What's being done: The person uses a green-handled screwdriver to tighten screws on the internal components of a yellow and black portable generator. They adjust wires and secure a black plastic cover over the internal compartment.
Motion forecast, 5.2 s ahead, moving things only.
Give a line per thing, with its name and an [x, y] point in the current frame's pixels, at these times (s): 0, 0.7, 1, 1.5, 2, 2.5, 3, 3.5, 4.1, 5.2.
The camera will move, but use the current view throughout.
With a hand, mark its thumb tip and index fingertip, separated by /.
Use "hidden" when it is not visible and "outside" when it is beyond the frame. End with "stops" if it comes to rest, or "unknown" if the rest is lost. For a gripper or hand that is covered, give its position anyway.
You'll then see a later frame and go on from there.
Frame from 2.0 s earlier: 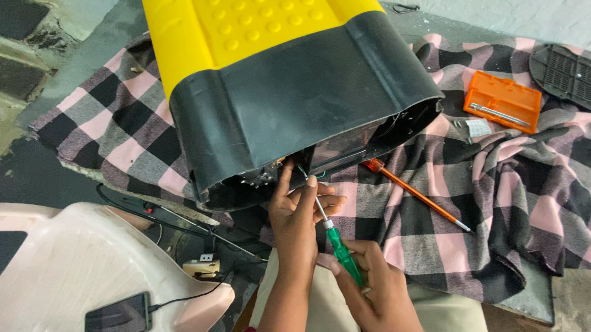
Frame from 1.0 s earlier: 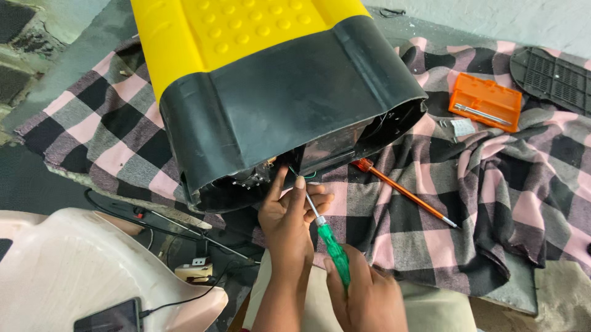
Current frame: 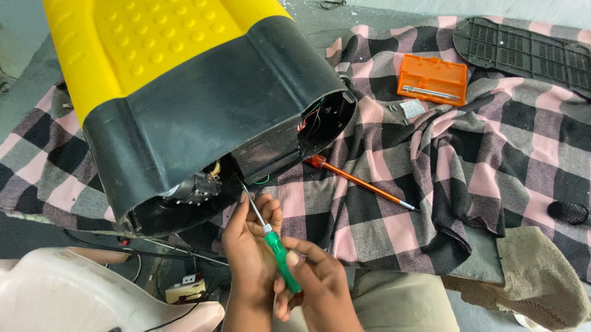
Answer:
green-handled screwdriver: [272, 240] [270, 240] [261, 248] [260, 254] [264, 249] [267, 250] [270, 244] [267, 246] [370, 190] [351, 189]
left hand: [240, 196]/[255, 197] [240, 191]/[251, 188] [233, 196]/[245, 193] [231, 197]/[243, 192] [235, 196]/[246, 191] [234, 198]/[245, 192] [235, 196]/[248, 190] [240, 190]/[248, 186] [305, 179]/[315, 170] [318, 163]/[301, 150]
right hand: [291, 257]/[275, 245] [289, 281]/[298, 253] [267, 289]/[282, 261] [281, 288]/[260, 282] [280, 273]/[280, 282] [276, 291]/[287, 266] [295, 262]/[270, 280] [288, 263]/[262, 282] [384, 210]/[376, 192] [369, 203]/[361, 189]

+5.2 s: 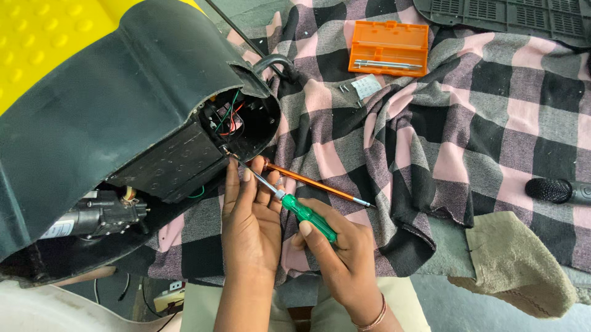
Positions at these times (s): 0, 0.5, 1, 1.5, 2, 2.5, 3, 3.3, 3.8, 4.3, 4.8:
green-handled screwdriver: [290, 203] [290, 202] [288, 203] [284, 205] [275, 215] [275, 213] [274, 214] [273, 217] [278, 217] [277, 211] [272, 207]
left hand: [246, 175]/[235, 155] [246, 175]/[236, 153] [244, 174]/[234, 153] [244, 175]/[234, 151] [242, 177]/[234, 149] [240, 178]/[233, 152] [237, 176]/[241, 160] [237, 177]/[240, 162] [248, 181]/[250, 169] [257, 190]/[269, 175] [249, 181]/[251, 180]
right hand: [305, 224]/[300, 204] [304, 224]/[300, 205] [303, 225]/[298, 206] [294, 235]/[295, 206] [279, 255]/[282, 211] [283, 248]/[280, 214] [283, 242]/[286, 217] [286, 264]/[299, 231] [287, 265]/[300, 221] [319, 220]/[286, 235] [291, 257]/[303, 253]

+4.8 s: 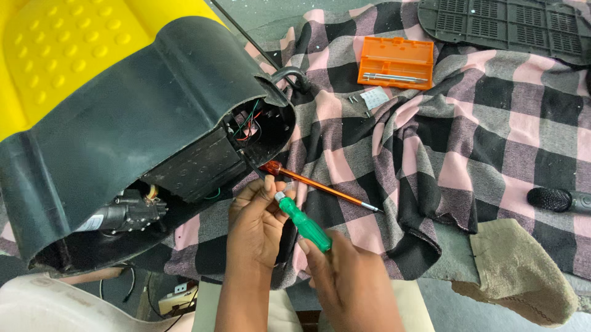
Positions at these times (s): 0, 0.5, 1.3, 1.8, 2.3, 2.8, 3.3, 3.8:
green-handled screwdriver: [288, 207] [292, 207] [295, 206] [295, 210] [292, 209] [295, 211] [283, 220] [296, 209]
left hand: [267, 182]/[269, 182] [283, 191]/[283, 183] [268, 180]/[271, 164] [257, 177]/[262, 158] [262, 174]/[256, 158] [286, 190]/[292, 178] [285, 180]/[276, 181] [290, 196]/[296, 184]
right hand: [308, 251]/[317, 250] [329, 222]/[314, 255] [326, 220]/[300, 237] [310, 228]/[307, 216] [303, 243]/[318, 227] [328, 224]/[300, 230] [292, 275]/[295, 238] [325, 226]/[317, 210]

